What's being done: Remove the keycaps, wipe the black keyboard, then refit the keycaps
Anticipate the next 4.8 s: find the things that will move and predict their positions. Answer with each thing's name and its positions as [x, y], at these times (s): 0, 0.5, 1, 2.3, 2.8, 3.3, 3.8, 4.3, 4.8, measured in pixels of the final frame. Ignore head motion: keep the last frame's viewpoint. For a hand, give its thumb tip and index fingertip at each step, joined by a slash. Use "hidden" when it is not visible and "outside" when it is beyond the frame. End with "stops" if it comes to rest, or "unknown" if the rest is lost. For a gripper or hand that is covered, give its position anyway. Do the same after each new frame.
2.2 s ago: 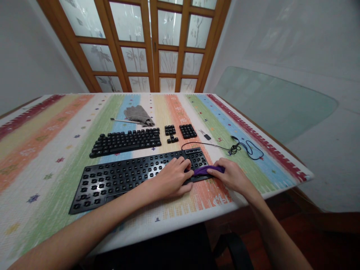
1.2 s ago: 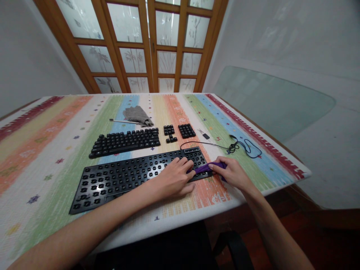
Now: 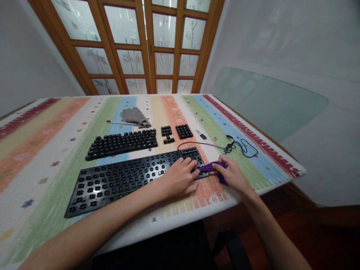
purple cloth: [211, 167] [214, 166] [214, 166] [217, 161] [227, 159] [204, 168] [202, 168] [205, 172] [205, 172]
left hand: [198, 184]/[197, 175] [201, 183]/[198, 174] [202, 183]/[199, 174] [163, 169]/[168, 160] [110, 185]/[112, 168] [118, 197]/[115, 170] [124, 202]/[118, 170] stops
right hand: [212, 163]/[220, 169] [213, 161]/[219, 164] [214, 162]/[220, 163] [214, 161]/[216, 163] [225, 157]/[226, 157] [207, 171]/[203, 167] [206, 178]/[200, 171] [208, 183]/[203, 175] [209, 175]/[209, 180]

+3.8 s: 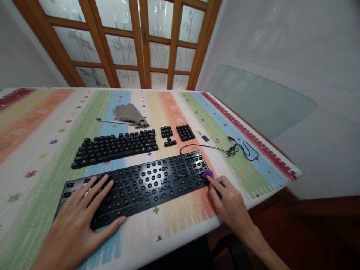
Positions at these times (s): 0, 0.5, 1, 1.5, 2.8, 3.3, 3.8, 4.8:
purple cloth: [208, 175] [210, 178] [210, 178] [218, 172] [212, 179] [210, 181] [221, 182] [165, 181]
right hand: [212, 186]/[205, 177] [215, 191]/[208, 182] [215, 182]/[214, 187] [221, 176]/[213, 169] [211, 183]/[206, 179] [212, 185]/[207, 178] [218, 181]/[214, 184] [171, 185]/[162, 178]

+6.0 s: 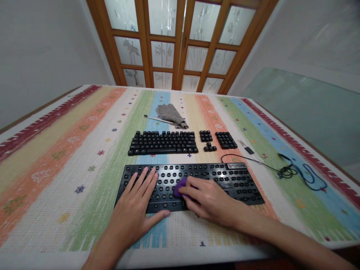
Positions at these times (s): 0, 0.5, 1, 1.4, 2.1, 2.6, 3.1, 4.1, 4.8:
purple cloth: [180, 187] [180, 190] [175, 194] [177, 198] [167, 199] [163, 197] [141, 197] [117, 112] [133, 116]
right hand: [187, 195]/[179, 193] [183, 199]/[181, 199] [178, 207]/[175, 206] [179, 210]/[176, 207] [170, 209]/[166, 207] [161, 211]/[159, 213] [148, 207]/[145, 205] [197, 173]/[192, 172] [205, 170]/[201, 171]

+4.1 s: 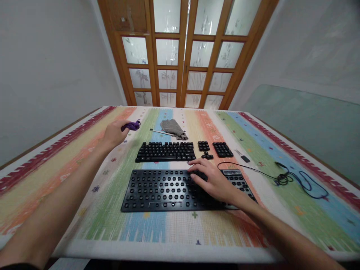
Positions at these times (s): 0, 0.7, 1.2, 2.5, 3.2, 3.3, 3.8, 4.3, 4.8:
purple cloth: [131, 126] [142, 129] stops
black keycap: [144, 143] [144, 143] [144, 143] [144, 143] [137, 163] [136, 167] stops
left hand: [128, 130]/[132, 124] [141, 138]/[142, 136] [145, 140]/[145, 143] [145, 141]/[143, 143] [137, 162]/[137, 166] [137, 167]/[136, 171] stops
right hand: [193, 175]/[189, 175] [201, 173]/[197, 175] [199, 180]/[194, 181] [198, 183]/[192, 185] [196, 186]/[189, 187] stops

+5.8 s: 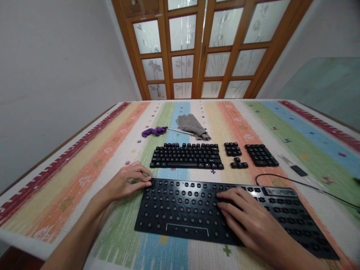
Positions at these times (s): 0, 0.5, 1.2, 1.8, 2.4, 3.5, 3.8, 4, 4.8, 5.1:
left hand: [151, 183]/[150, 187] [150, 183]/[150, 188] [150, 181]/[150, 184] [149, 180]/[151, 183] [147, 179]/[148, 182] [141, 173]/[145, 173] [145, 160]/[148, 153] [155, 149]/[156, 147] [167, 143]/[164, 145] [169, 143]/[164, 145]
right hand: [230, 211]/[218, 209] [229, 211]/[218, 210] [229, 214]/[218, 214] [229, 214]/[218, 214] [228, 214]/[218, 214] [229, 215]/[219, 215] [229, 217]/[219, 219] [229, 217]/[220, 219] [232, 218]/[223, 219] [232, 217]/[223, 218]

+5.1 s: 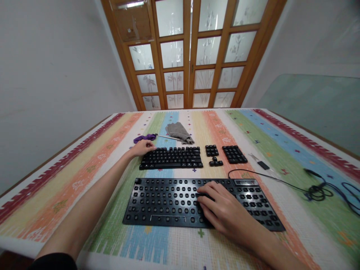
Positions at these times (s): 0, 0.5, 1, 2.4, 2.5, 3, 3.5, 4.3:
black keycap: [155, 149] [153, 161] [144, 178] [143, 180] [143, 180] [144, 180] stops
left hand: [157, 148]/[154, 150] [155, 159]/[152, 161] [149, 178]/[146, 180] stops
right hand: [204, 204]/[198, 206] [196, 202]/[190, 203] [160, 185]/[159, 185] [146, 182]/[151, 181] stops

